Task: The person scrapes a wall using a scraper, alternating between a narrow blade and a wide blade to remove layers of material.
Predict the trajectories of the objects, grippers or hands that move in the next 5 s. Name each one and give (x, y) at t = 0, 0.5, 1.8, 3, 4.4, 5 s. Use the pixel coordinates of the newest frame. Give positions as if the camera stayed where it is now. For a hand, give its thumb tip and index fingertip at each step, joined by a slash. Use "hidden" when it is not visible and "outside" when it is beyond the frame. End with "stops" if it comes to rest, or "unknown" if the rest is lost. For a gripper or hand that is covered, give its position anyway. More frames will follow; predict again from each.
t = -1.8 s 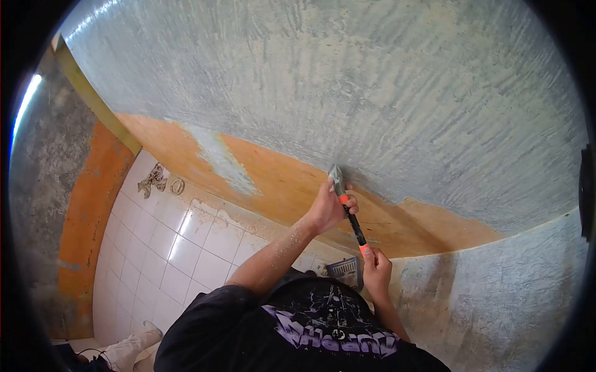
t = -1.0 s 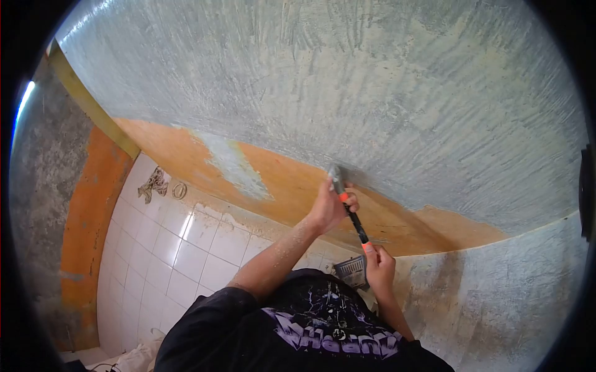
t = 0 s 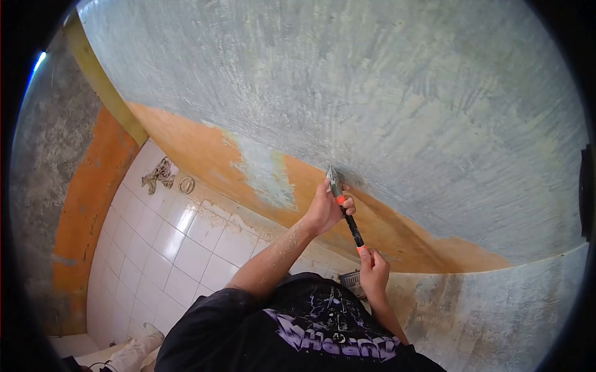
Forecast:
long scraper with black and orange handle: (348, 217) (324, 205) (352, 227) (346, 225) stops
left hand: (328, 178)/(347, 189) (304, 166)/(323, 177) (342, 189)/(355, 204) (333, 185)/(351, 199) (337, 185)/(346, 205) (336, 184)/(345, 204)
right hand: (362, 249)/(364, 256) (340, 238)/(341, 247) (357, 264)/(354, 262) (355, 263)/(354, 263) (347, 262)/(344, 261) (351, 263)/(348, 262)

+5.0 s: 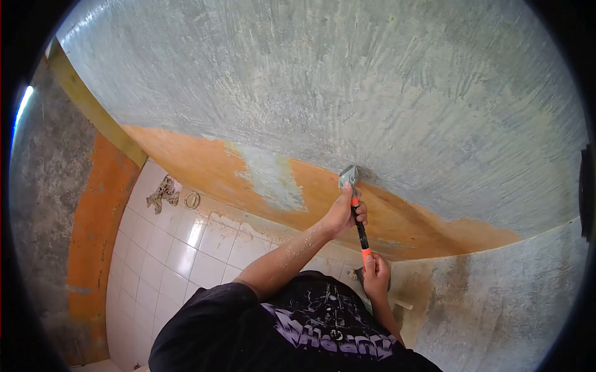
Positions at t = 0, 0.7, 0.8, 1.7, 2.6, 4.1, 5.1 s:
long scraper with black and orange handle: (359, 219) (353, 214) (345, 212) (348, 212) (341, 211) (335, 209) (321, 206)
left hand: (344, 181)/(356, 199) (334, 177)/(349, 194) (328, 175)/(344, 192) (328, 174)/(343, 193) (322, 173)/(337, 190) (317, 172)/(332, 189) (304, 168)/(318, 185)
right hand: (368, 256)/(365, 255) (365, 251)/(364, 250) (360, 249)/(360, 249) (363, 249)/(362, 250) (357, 248)/(360, 248) (349, 248)/(350, 249) (334, 246)/(335, 248)

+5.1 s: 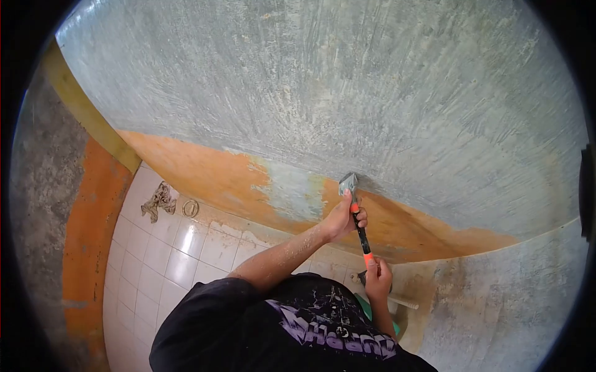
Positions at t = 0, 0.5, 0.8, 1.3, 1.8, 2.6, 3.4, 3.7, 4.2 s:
long scraper with black and orange handle: (359, 225) (356, 226) (345, 223) (341, 220) (331, 215) (369, 231) (357, 225) (356, 226) (343, 219)
left hand: (345, 189)/(358, 205) (344, 188)/(355, 207) (332, 184)/(341, 203) (323, 180)/(336, 198) (315, 174)/(328, 192) (362, 195)/(371, 211) (345, 190)/(355, 205) (345, 191)/(355, 206) (326, 183)/(338, 198)
right hand: (370, 261)/(368, 262) (367, 263)/(365, 263) (357, 259)/(356, 260) (351, 255)/(352, 256) (345, 254)/(346, 253) (381, 261)/(370, 265) (369, 251)/(361, 259) (367, 252)/(358, 260) (357, 244)/(350, 253)

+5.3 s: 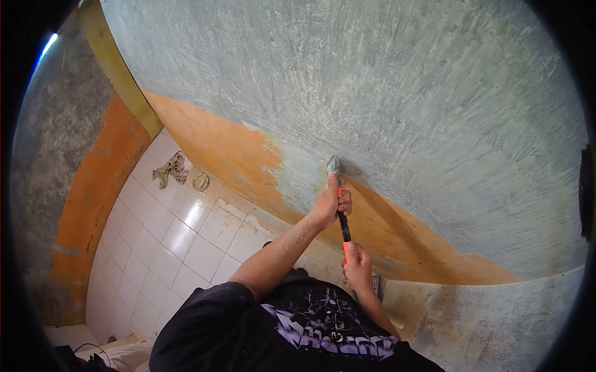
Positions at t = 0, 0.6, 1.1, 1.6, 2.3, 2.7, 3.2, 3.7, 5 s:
right hand: (352, 245)/(345, 251) (345, 241)/(339, 248) (350, 245)/(345, 250) (347, 243)/(343, 248) (347, 242)/(341, 249) (342, 246)/(334, 252) (341, 243)/(332, 247) (339, 241)/(328, 247) (342, 240)/(333, 248)

